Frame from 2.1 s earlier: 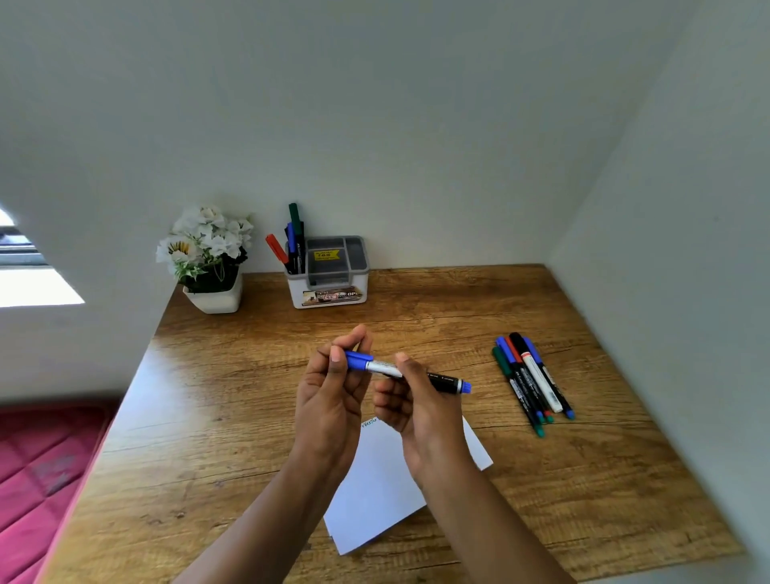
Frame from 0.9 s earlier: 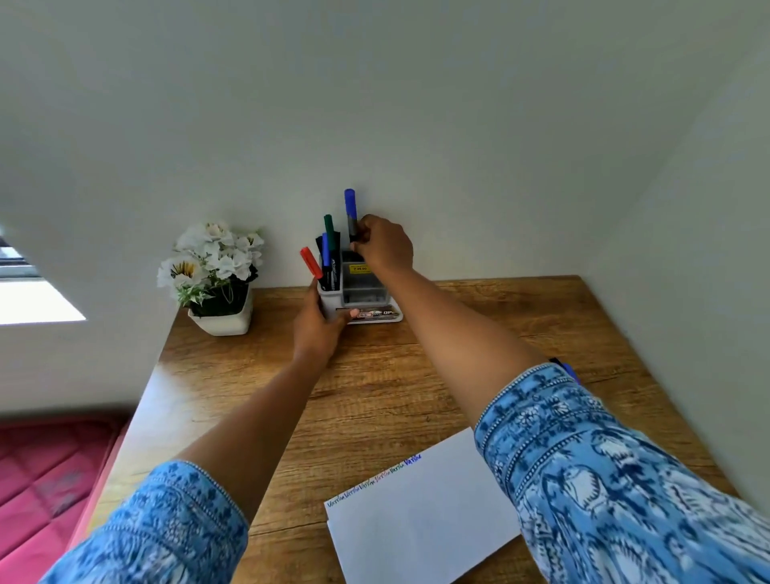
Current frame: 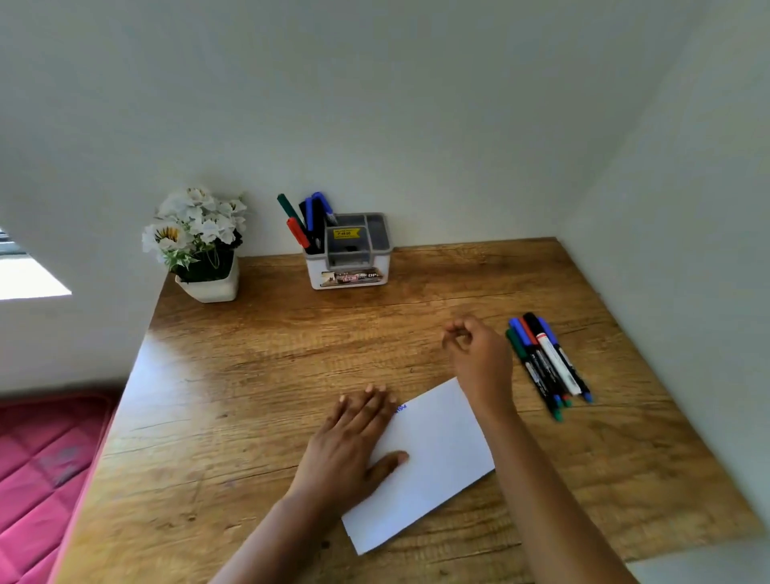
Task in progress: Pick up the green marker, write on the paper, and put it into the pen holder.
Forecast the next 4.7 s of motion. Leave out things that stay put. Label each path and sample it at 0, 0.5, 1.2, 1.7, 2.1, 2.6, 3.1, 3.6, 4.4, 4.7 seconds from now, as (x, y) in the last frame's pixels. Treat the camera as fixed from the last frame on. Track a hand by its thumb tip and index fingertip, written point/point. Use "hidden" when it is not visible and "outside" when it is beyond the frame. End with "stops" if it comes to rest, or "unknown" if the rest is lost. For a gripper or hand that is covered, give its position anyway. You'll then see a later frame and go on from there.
green marker with black barrel: (533, 372) (519, 361) (414, 390) (430, 434) (486, 392) (461, 411) (453, 409) stops
left hand: (402, 446)/(390, 402) (395, 457)/(385, 401) (383, 349)/(392, 344) (313, 325)/(323, 318) (361, 379)/(368, 379) (395, 454)/(397, 437) (396, 451)/(398, 434) stops
right hand: (443, 336)/(445, 331) (524, 367)/(534, 363) (402, 391)/(412, 391) (405, 406)/(403, 424) (471, 375)/(450, 360) (424, 404)/(420, 398) (412, 417)/(413, 414) stops

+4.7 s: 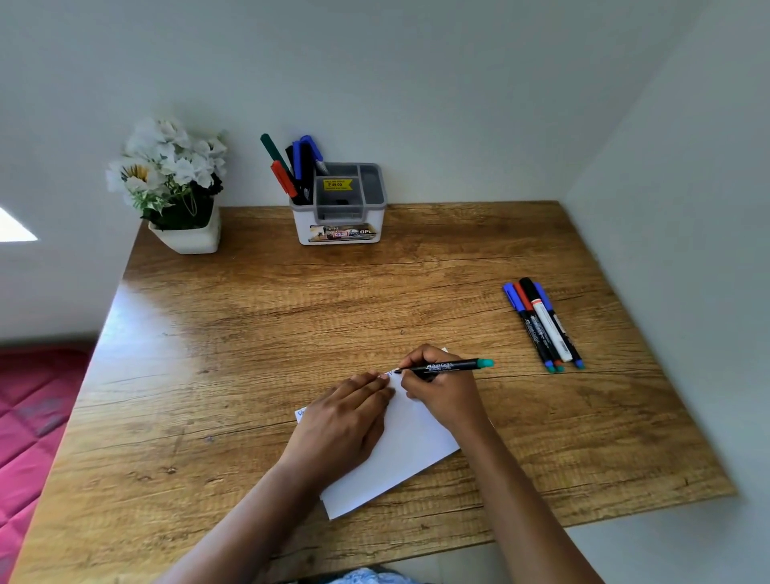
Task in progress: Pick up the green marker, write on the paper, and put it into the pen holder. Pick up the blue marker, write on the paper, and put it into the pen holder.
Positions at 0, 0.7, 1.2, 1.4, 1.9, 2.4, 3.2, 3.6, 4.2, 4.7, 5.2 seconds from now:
green marker with black barrel: (445, 367) (445, 366) (447, 366) (447, 367) (448, 366) (472, 345) (439, 303) (428, 303) (424, 185) (368, 164) (366, 172)
left hand: (381, 412)/(387, 391) (382, 412)/(388, 393) (383, 411)/(389, 393) (382, 412)/(388, 392) (382, 410)/(388, 392) (380, 402)/(391, 388) (351, 283)/(359, 279) (359, 278)/(367, 271) (379, 382)/(356, 305) (377, 368)/(358, 301) (383, 390)/(360, 310)
right hand: (403, 375)/(403, 373) (404, 373)/(405, 371) (405, 372)/(406, 370) (405, 372)/(406, 370) (405, 372)/(408, 370) (424, 348)/(426, 343) (414, 294)/(415, 296) (396, 301)/(399, 293) (413, 191)/(429, 175) (379, 180)/(381, 169) (497, 303)/(501, 297)

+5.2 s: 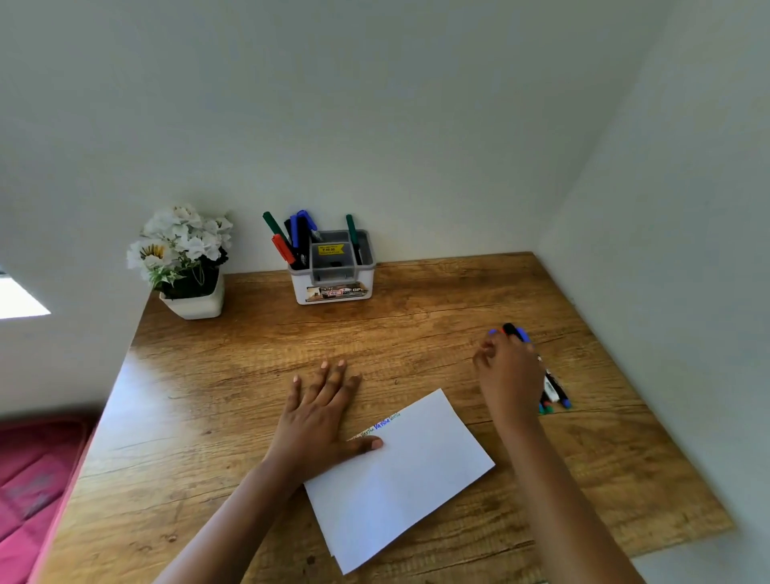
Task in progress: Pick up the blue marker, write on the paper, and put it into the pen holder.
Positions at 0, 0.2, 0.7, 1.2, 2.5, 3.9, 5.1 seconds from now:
blue marker with black barrel: hidden (507, 354) (439, 370) (394, 375) (448, 422) stops
left hand: (380, 440)/(356, 363) (380, 447)/(358, 370) (390, 383)/(388, 362) (367, 341)/(386, 341) (391, 462)/(395, 447) (391, 458)/(397, 445) (388, 466)/(395, 443)
right hand: (483, 349)/(486, 343) (510, 358)/(520, 346) (425, 371)/(433, 367) (384, 375)/(395, 377) (411, 428)/(410, 427) stops

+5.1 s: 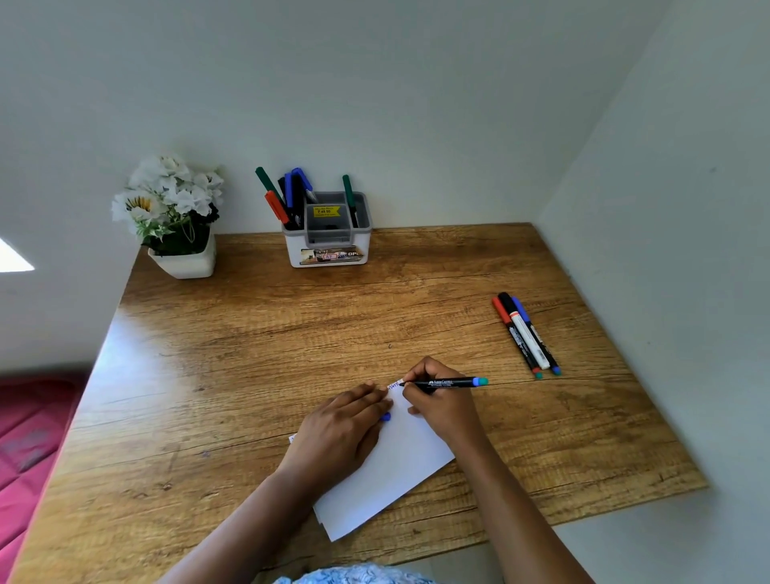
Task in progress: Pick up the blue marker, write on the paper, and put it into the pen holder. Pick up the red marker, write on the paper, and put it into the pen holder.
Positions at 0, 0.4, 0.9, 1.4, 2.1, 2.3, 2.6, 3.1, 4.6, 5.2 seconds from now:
blue marker with black barrel: (444, 383) (446, 381) (471, 370) (456, 349) (466, 333) (473, 338) (444, 337) (425, 321) (353, 200) (353, 200)
red marker with black barrel: (516, 337) (516, 337) (516, 337) (516, 337) (516, 337) (516, 337) (516, 337) (516, 337) (516, 337) (507, 321)
left hand: (380, 424)/(387, 404) (379, 423)/(387, 405) (381, 422)/(390, 405) (351, 334)/(357, 333) (366, 312)/(380, 298) (354, 315)/(363, 297) (358, 315)/(367, 300) (367, 311)/(373, 296) (376, 396)/(363, 326) (377, 413)/(368, 334)
right hand: (405, 386)/(407, 386) (407, 385)/(409, 384) (422, 368)/(422, 367) (426, 340)/(409, 337) (431, 314)/(429, 321) (432, 319)/(437, 326) (422, 326)/(427, 330) (402, 311)/(404, 315) (414, 275)/(413, 271) (512, 333)/(521, 315)

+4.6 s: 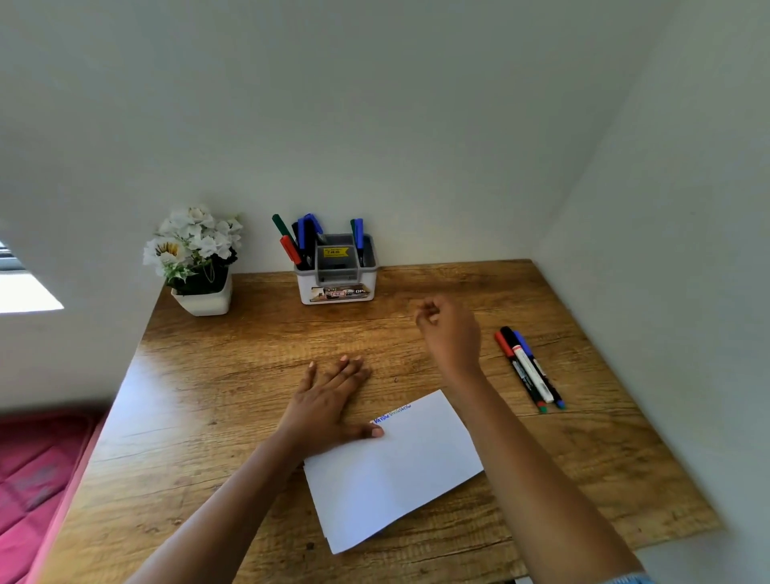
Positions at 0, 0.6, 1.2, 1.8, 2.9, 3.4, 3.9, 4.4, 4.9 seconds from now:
red marker with black barrel: (520, 372) (511, 355) (428, 384) (399, 402) (460, 418) (454, 417) (458, 415) stops
left hand: (383, 430)/(369, 360) (383, 447)/(375, 368) (392, 380)/(397, 364) (336, 340)/(352, 336) (397, 461)/(409, 443) stops
right hand: (418, 311)/(417, 307) (515, 366)/(523, 348) (416, 385)/(424, 382) (383, 391)/(392, 399) (423, 427)/(422, 424) (420, 427)/(418, 425) (422, 424)/(422, 423) stops

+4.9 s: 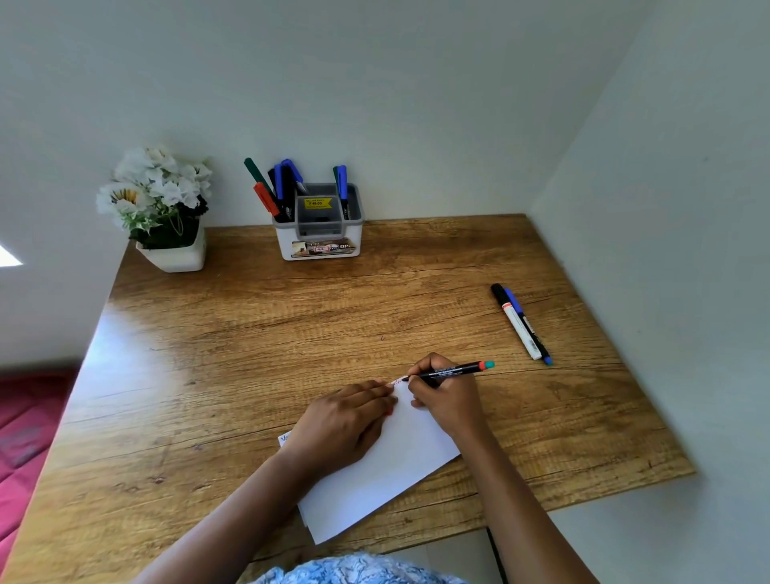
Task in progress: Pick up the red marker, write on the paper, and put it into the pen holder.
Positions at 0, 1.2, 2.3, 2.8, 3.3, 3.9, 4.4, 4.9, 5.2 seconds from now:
red marker with black barrel: (449, 372) (456, 371) (462, 362) (476, 327) (434, 328) (425, 331) (397, 316) (372, 169) (351, 191)
left hand: (383, 417)/(393, 401) (383, 416)/(393, 401) (384, 412)/(394, 402) (349, 313)/(364, 309) (351, 302)/(364, 294) (360, 295)/(377, 296) (379, 337)/(365, 301) (371, 374)/(355, 316) (365, 364)/(355, 315)
right hand: (410, 379)/(411, 377) (416, 377)/(416, 378) (423, 368)/(421, 364) (444, 313)/(423, 307) (411, 323)/(418, 322) (395, 323)/(399, 318) (388, 314)/(383, 305) (361, 177)/(369, 172) (358, 203)/(366, 197)

